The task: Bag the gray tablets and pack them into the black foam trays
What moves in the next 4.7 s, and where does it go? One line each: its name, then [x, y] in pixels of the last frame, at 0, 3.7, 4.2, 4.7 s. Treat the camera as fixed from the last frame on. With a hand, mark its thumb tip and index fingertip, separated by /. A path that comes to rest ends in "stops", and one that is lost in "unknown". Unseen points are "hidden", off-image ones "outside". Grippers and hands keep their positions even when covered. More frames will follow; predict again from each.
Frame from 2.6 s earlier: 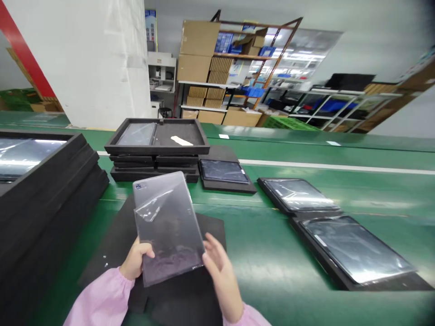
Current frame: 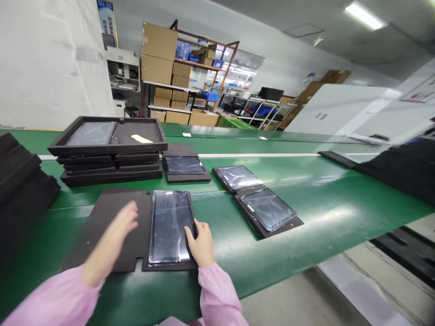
gray tablet in clear sleeve: [172, 226] [178, 234] stops
gray tablet in clear sleeve: [184, 165] [183, 165] [184, 161] [167, 206]
right hand: [187, 227]/[191, 220] [197, 169]/[202, 169] [200, 160]/[200, 162] [179, 227]/[182, 212]

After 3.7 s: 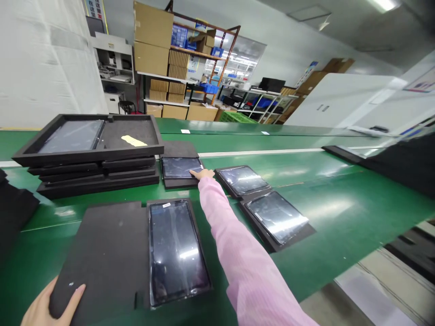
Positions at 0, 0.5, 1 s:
gray tablet in clear sleeve: [181, 168] [183, 164] [166, 230]
right hand: [197, 170]/[202, 170] [200, 162]/[201, 164] [178, 261]/[182, 234]

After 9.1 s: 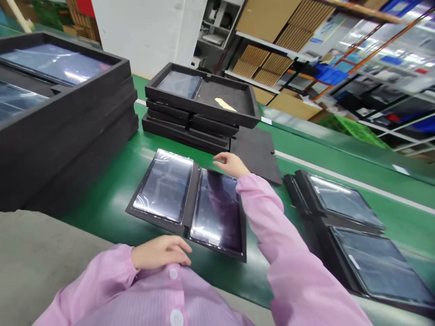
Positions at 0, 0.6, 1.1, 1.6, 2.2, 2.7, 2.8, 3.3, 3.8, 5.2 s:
gray tablet in clear sleeve: [164, 186] [168, 188] [200, 174] [163, 188] [170, 191] [171, 191] stops
gray tablet in clear sleeve: [217, 210] [217, 210] [217, 210] [217, 210] [217, 210] [217, 210] [217, 210] [217, 210] [217, 210] [228, 205]
left hand: [187, 257]/[190, 253] [149, 218]/[147, 190] [138, 194]/[132, 183] [148, 186]/[147, 175] [146, 196]/[143, 179] [147, 217]/[147, 217] [144, 210]/[144, 210] [144, 230]/[148, 223] [149, 226]/[152, 230] [195, 228]/[196, 234]
right hand: [213, 164]/[211, 162] [186, 165]/[191, 164] [217, 191]/[219, 185] [191, 255]/[182, 246] [196, 175]/[196, 167] [210, 198]/[205, 187] [210, 204]/[205, 194] [186, 196]/[195, 185] [176, 251]/[162, 261] [252, 234]/[244, 230]

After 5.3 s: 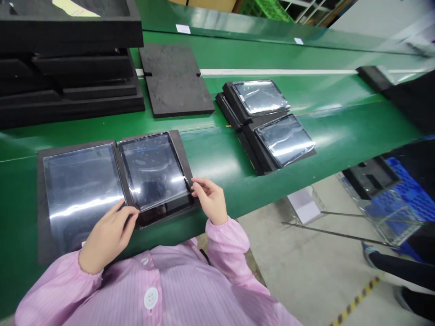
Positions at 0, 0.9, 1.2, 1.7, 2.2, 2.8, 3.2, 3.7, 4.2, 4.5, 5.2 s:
gray tablet in clear sleeve: [83, 195] [83, 195] [83, 195] [83, 195] [83, 195] [79, 206] [79, 209] [85, 165] [31, 207] [21, 233] [77, 228]
gray tablet in clear sleeve: [154, 176] [155, 176] [157, 178] [158, 178] [105, 199] [94, 204] [94, 204] [100, 173] [77, 191] [68, 203] [96, 206]
left hand: [134, 217]/[137, 216] [136, 227]/[146, 217] [139, 219]/[142, 209] [144, 203]/[131, 189] [82, 226]/[73, 207] [60, 210]/[66, 203] [57, 224]/[55, 202] [72, 200]/[61, 196] unknown
right hand: [193, 183]/[190, 181] [170, 235]/[169, 253] [188, 183]/[192, 167] [180, 183]/[184, 178] [133, 204]/[139, 193] [126, 212]/[123, 198] [116, 197]/[125, 184] [114, 198]/[126, 184] [61, 279]/[101, 200] outside/[46, 197] [106, 245]/[90, 176]

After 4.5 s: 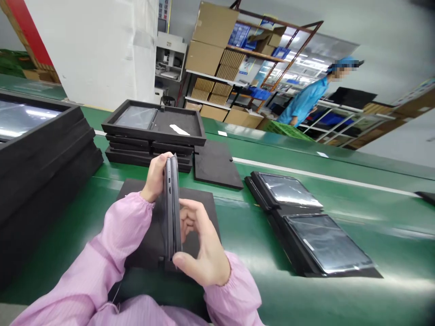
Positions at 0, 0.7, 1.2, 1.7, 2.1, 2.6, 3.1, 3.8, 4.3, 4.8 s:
gray tablet in clear sleeve: [175, 210] [191, 217] [194, 213] [204, 220] [208, 214] [210, 219] [211, 223] [201, 211] [193, 206] [198, 212]
gray tablet in clear sleeve: [169, 210] [179, 218] [181, 215] [190, 223] [193, 218] [195, 222] [192, 227] [186, 216] [181, 210] [185, 214]
left hand: [165, 153]/[173, 172] [182, 162]/[187, 179] [186, 159]/[188, 178] [195, 170]/[194, 182] [202, 164]/[197, 180] [206, 163]/[201, 180] [209, 170]/[205, 186] [198, 159]/[195, 178] [187, 150]/[183, 171] [193, 153]/[187, 174]
right hand: [169, 254]/[178, 202] [189, 236]/[189, 201] [194, 230]/[192, 196] [202, 232]/[200, 201] [203, 218]/[204, 194] [216, 168]/[209, 171] [182, 131]/[184, 129] [179, 131]/[182, 130] [190, 132]/[186, 139] [197, 182]/[194, 191]

